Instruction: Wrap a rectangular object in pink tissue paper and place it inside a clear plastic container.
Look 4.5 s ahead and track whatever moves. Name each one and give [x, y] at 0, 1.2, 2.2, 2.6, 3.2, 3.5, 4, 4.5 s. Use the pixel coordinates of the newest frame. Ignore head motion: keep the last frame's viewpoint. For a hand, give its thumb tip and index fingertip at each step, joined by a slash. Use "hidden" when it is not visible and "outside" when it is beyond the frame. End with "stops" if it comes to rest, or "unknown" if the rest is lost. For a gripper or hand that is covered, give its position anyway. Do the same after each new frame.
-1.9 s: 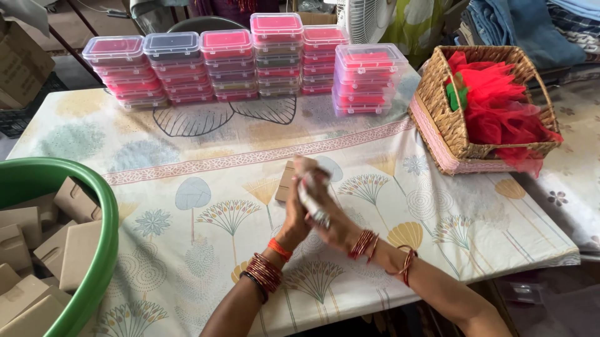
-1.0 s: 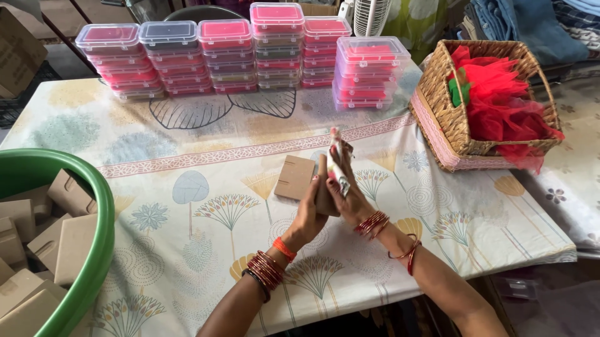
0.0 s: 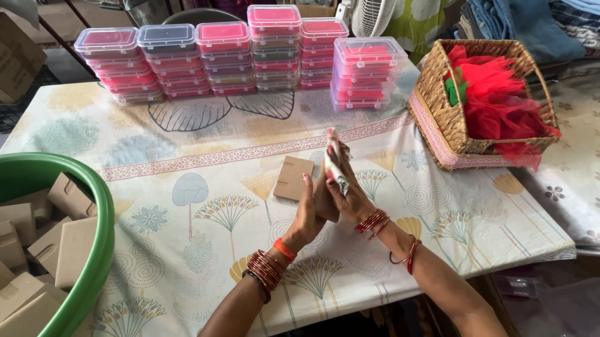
tan rectangular box: [324, 193] [311, 183] [321, 186] [312, 185] [321, 198] [304, 175] [298, 172] [296, 173]
floral print cloth: [336, 167] [322, 181] [338, 165] [326, 178] [331, 169] [299, 197] [301, 197] [307, 195]
left hand: [303, 177]/[326, 176] [301, 172]/[319, 165] [311, 174]/[328, 170] [298, 170]/[320, 169] [296, 175]/[330, 179] [269, 173]/[310, 172] [266, 170]/[302, 166] [286, 166]/[306, 162]
right hand: [328, 179]/[332, 147] [310, 199]/[314, 162] [326, 182]/[332, 144] [314, 195]/[317, 159] [323, 186]/[322, 152] [298, 232]/[289, 194] [295, 227]/[293, 187] [300, 218]/[299, 178]

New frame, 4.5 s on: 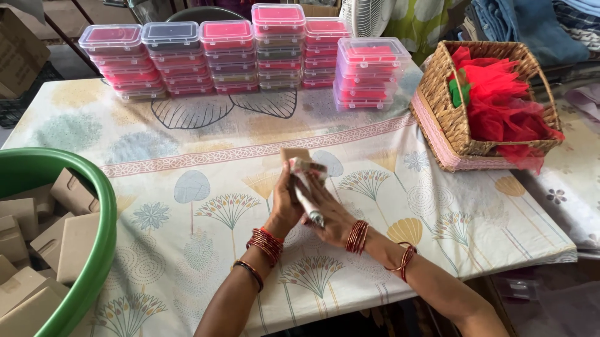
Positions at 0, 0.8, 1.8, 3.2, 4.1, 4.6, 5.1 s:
tan rectangular box: [295, 171] [316, 184] [296, 176] [308, 182] [313, 186] [299, 176] [285, 174]
floral print cloth: [306, 193] [337, 165] [321, 186] [332, 176] [334, 171] [324, 190] [307, 209]
left hand: [285, 164]/[305, 161] [313, 177]/[313, 166] [289, 169]/[271, 152] [302, 174]/[285, 159] [308, 178]/[295, 162] [283, 167]/[288, 161] [279, 169]/[294, 168]
right hand: [299, 216]/[298, 177] [325, 181]/[335, 146] [321, 198]/[315, 199] [333, 185]/[325, 193] [336, 181]/[324, 186] [323, 202]/[320, 211] [307, 231]/[304, 234]

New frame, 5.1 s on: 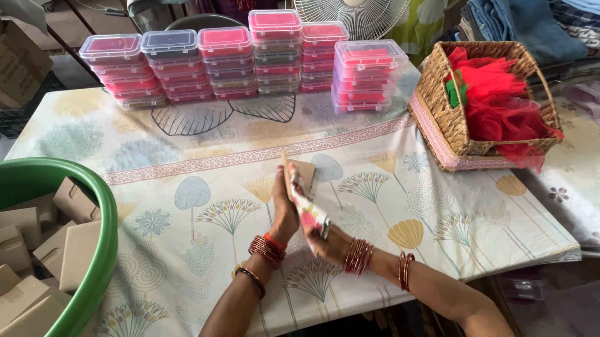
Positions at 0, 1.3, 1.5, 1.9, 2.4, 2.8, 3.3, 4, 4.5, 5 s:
tan rectangular box: [286, 176] [317, 187] [303, 184] [317, 187] [319, 186] [309, 189] [302, 189] [320, 186] stops
floral print cloth: [308, 211] [331, 169] [317, 192] [329, 172] [333, 165] [320, 183] [312, 189] [337, 164] [333, 164] [329, 166]
left hand: [280, 172]/[295, 170] [308, 178]/[319, 176] [297, 172]/[316, 171] [305, 176]/[325, 180] [304, 175]/[323, 172] [301, 175]/[321, 171] [292, 173]/[313, 170] [308, 175]/[327, 171] [304, 175]/[324, 172] [303, 176]/[322, 173]
right hand: [309, 232]/[307, 236] [316, 194]/[319, 158] [311, 214]/[309, 171] [319, 191]/[319, 156] [323, 184]/[324, 148] [307, 207]/[305, 170] [304, 216]/[296, 178] [325, 189]/[328, 149] [320, 187]/[322, 150] [318, 190]/[318, 153]

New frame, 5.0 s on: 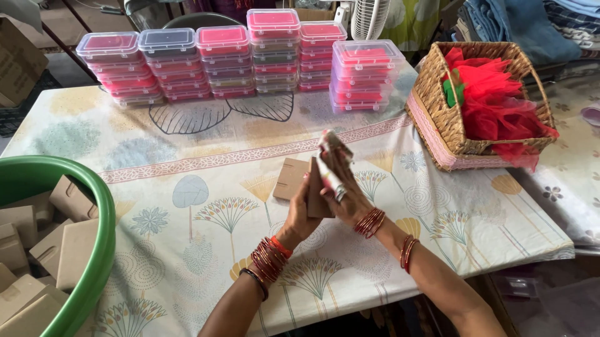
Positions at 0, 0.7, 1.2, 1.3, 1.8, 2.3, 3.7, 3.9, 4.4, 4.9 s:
tan rectangular box: [318, 189] [306, 190] [313, 194] [307, 175] [302, 186] [312, 194] [315, 195] [312, 195] [317, 190] [317, 192]
floral print cloth: [331, 168] [315, 192] [323, 182] [306, 200] [312, 192] [323, 181] [326, 177] [323, 181] [330, 172] [331, 171]
left hand: [305, 178]/[324, 176] [298, 174]/[317, 171] [303, 176]/[326, 172] [289, 176]/[311, 171] [294, 173]/[315, 170] [303, 175]/[325, 174] stops
right hand: [319, 193]/[320, 156] [308, 207]/[310, 172] [316, 195]/[323, 158] [302, 220]/[295, 186] [308, 216]/[301, 177] [311, 202]/[316, 161] [311, 200]/[310, 166] [313, 196]/[322, 158] [320, 193]/[328, 152] [320, 191]/[328, 152]

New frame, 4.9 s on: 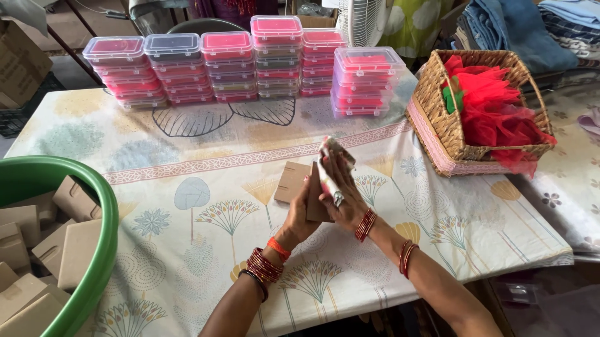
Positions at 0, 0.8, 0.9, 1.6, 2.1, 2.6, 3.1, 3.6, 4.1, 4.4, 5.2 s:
tan rectangular box: [317, 194] [309, 178] [311, 196] [323, 195] [295, 182] [301, 186] [296, 183] [296, 183] [292, 179] [323, 192] [292, 176]
floral print cloth: [331, 173] [305, 203] [320, 189] [351, 163] [328, 195] [329, 187] [339, 176] [328, 194] [326, 195] [349, 172] [327, 198]
left hand: [305, 180]/[326, 179] [287, 178]/[316, 176] [303, 179]/[324, 178] [309, 181]/[331, 183] [289, 177]/[277, 168] [301, 180]/[285, 170] [291, 179]/[275, 172] [290, 178]/[269, 169] [286, 173]/[264, 163] [323, 186]/[303, 165] [287, 172]/[263, 167]
right hand: [320, 193]/[328, 154] [296, 234]/[295, 191] [306, 210]/[305, 172] [340, 175]/[338, 173] [329, 203]/[316, 196] [342, 183]/[324, 182] [357, 164]/[344, 163] [326, 197]/[323, 205] [327, 197]/[320, 188] [350, 174]/[338, 172] [328, 200]/[320, 203]

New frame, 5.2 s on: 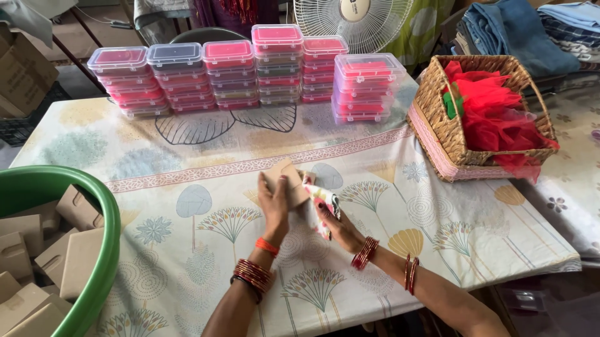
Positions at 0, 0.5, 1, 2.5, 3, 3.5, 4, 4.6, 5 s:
tan rectangular box: [288, 183] [300, 189] [315, 196] [305, 190] [303, 195] [295, 187] [292, 183] [296, 180] [298, 185]
floral print cloth: [323, 205] [330, 193] [340, 183] [326, 199] [313, 203] [301, 211] [302, 206] [301, 206] [306, 204]
left hand: [283, 180]/[259, 175] [299, 181]/[275, 173] [313, 191]/[292, 174] [294, 183]/[301, 179] [297, 185]/[302, 177] [280, 184]/[306, 179] [275, 177]/[305, 176] [277, 180]/[308, 178] [289, 177]/[309, 168]
right hand: [324, 207]/[317, 210] [333, 195]/[324, 195] [342, 187]/[335, 190] [326, 207]/[321, 187] [309, 228]/[306, 190] [299, 240]/[295, 195] [301, 231]/[299, 187] [298, 237]/[293, 195] [301, 222]/[298, 183]

